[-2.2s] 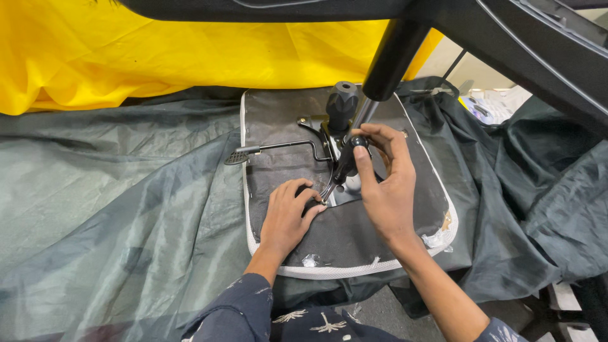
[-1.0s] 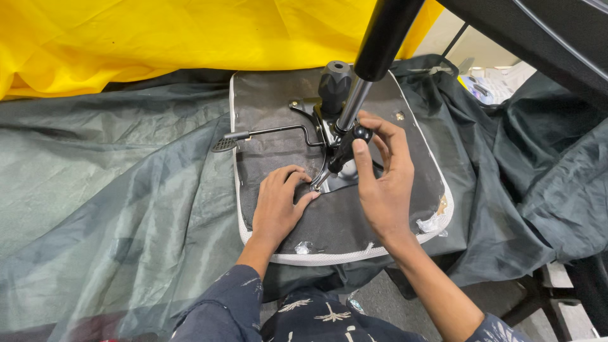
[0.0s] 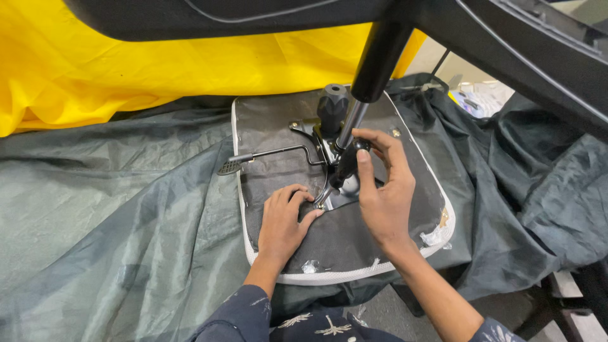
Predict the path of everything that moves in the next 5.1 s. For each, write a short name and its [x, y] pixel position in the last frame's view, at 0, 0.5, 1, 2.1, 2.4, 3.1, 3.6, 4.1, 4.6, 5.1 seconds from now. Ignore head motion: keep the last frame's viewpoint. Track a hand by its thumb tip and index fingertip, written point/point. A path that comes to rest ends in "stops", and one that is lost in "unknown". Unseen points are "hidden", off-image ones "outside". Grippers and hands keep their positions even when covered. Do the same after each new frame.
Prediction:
right hand: [359, 156]/[362, 140] [350, 161]/[353, 147] [345, 159]/[360, 144] [353, 155]/[359, 137] [352, 152]/[354, 135] [351, 156]/[353, 140] [340, 157]/[358, 141] [350, 151]/[362, 128] [353, 148]/[354, 133] [342, 155]/[354, 142]

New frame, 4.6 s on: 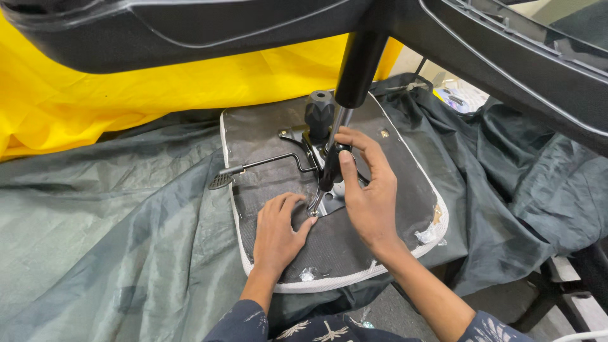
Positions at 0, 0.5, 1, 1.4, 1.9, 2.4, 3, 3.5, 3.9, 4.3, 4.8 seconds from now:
left hand: [313, 221]/[302, 199] [313, 222]/[305, 206] stops
right hand: [340, 154]/[340, 140] [329, 162]/[341, 148] [340, 153]/[345, 136] [339, 158]/[342, 140] [340, 159]/[339, 145] [333, 162]/[339, 146] [332, 161]/[342, 139] [337, 163]/[335, 147] [334, 166]/[332, 147] [337, 166]/[333, 149] [316, 173]/[327, 149]

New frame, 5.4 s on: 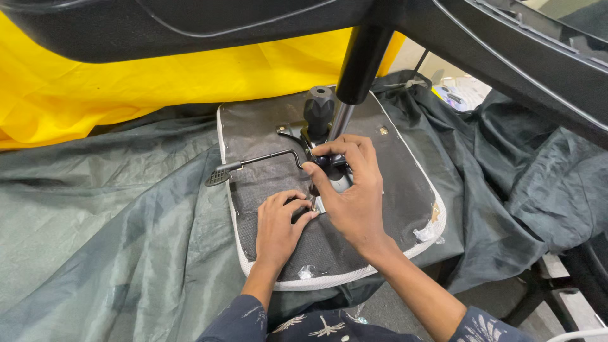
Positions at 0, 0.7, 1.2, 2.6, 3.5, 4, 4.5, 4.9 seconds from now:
black-handled screwdriver: [315, 187] [322, 183] [328, 186] [368, 169] [308, 205] [228, 240] [182, 248] [158, 234]
small metal screw: [313, 209] [313, 206] [317, 206] [315, 201] [166, 245] [115, 245] [66, 192] [66, 192]
dark green cloth sheet: [143, 230] [143, 230] [143, 230] [143, 230] [143, 230] [143, 230] [3, 289] [15, 271]
left hand: [315, 215]/[309, 207] [313, 214]/[310, 203] [318, 214]/[315, 201] [312, 204]/[306, 199] [159, 257]/[154, 255] [105, 259]/[101, 260] [22, 271]/outside outside
right hand: [308, 167]/[320, 150] [334, 163]/[332, 149] [331, 162]/[341, 144] [402, 157]/[413, 153] [326, 227]/[325, 223] [224, 260]/[233, 263] [179, 267]/[192, 264] [150, 252]/[166, 252]

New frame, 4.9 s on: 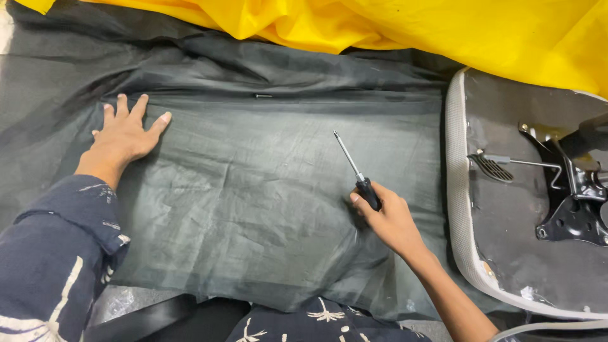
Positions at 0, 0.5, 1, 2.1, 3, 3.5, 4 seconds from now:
black-handled screwdriver: [362, 181] [308, 128] [267, 36] [336, 158] [348, 223] [492, 234] [562, 264]
dark green cloth sheet: [295, 176] [269, 163] [259, 156] [268, 165] [298, 183] [319, 180] [337, 177]
left hand: [170, 117]/[143, 95] [135, 64]/[117, 62] [97, 7]/[88, 10] [110, 98]/[78, 91] [246, 176]/[220, 142] [315, 228]/[290, 204] [528, 275]/[507, 244]
right hand: [352, 197]/[358, 200] [307, 143]/[312, 135] [268, 53]/[278, 53] [335, 173]/[337, 165] [353, 239]/[352, 223] [488, 254]/[494, 252] [566, 294]/[575, 276]

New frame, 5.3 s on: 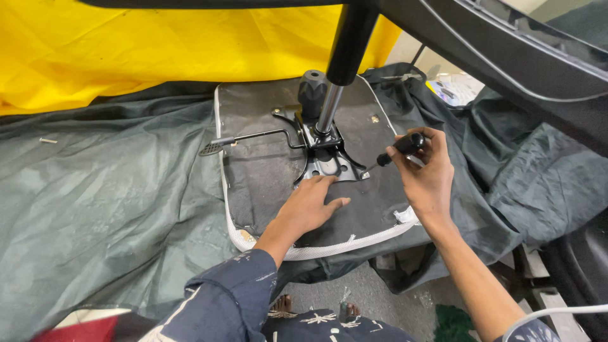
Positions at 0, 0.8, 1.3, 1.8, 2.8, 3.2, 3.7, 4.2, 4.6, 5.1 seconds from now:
black-handled screwdriver: [386, 159] [411, 146] [401, 140] [403, 131] [402, 126] [404, 127] [404, 131] [401, 133] [404, 133] [410, 131]
black star-shaped chair base: [380, 3] [380, 3] [380, 3] [380, 3] outside outside stops
left hand: [345, 204]/[332, 179] [355, 205]/[325, 189] [375, 190]/[342, 169] [370, 176]/[351, 162] [469, 32]/[428, 36] [420, 74]/[365, 65] [372, 176]/[357, 162] [369, 174]/[361, 164] stops
right hand: [390, 149]/[411, 134] [413, 131]/[419, 111] [402, 133]/[406, 110] [405, 124]/[406, 102] [402, 119]/[397, 97] [405, 116]/[401, 95] [408, 120]/[408, 99] [403, 125]/[402, 99] [399, 128]/[406, 101] [400, 138]/[408, 119]

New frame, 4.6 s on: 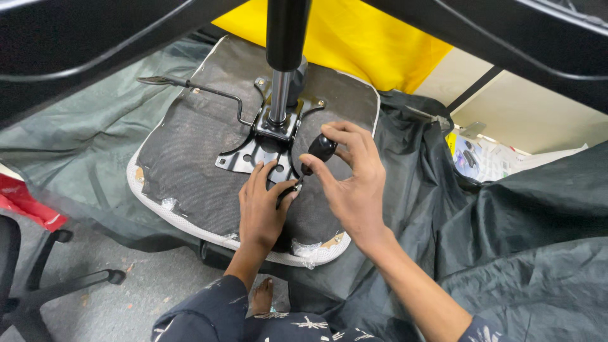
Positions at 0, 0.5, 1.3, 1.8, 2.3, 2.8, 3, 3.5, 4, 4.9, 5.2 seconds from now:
right hand: [309, 158]/[328, 131] [295, 167]/[308, 150] [306, 158]/[321, 141] [313, 144]/[322, 124] [295, 163]/[304, 136] [309, 144]/[311, 126] [303, 139]/[319, 127] [312, 136]/[322, 122] [321, 139]/[319, 122] [312, 151]/[321, 132] [311, 151]/[314, 131]

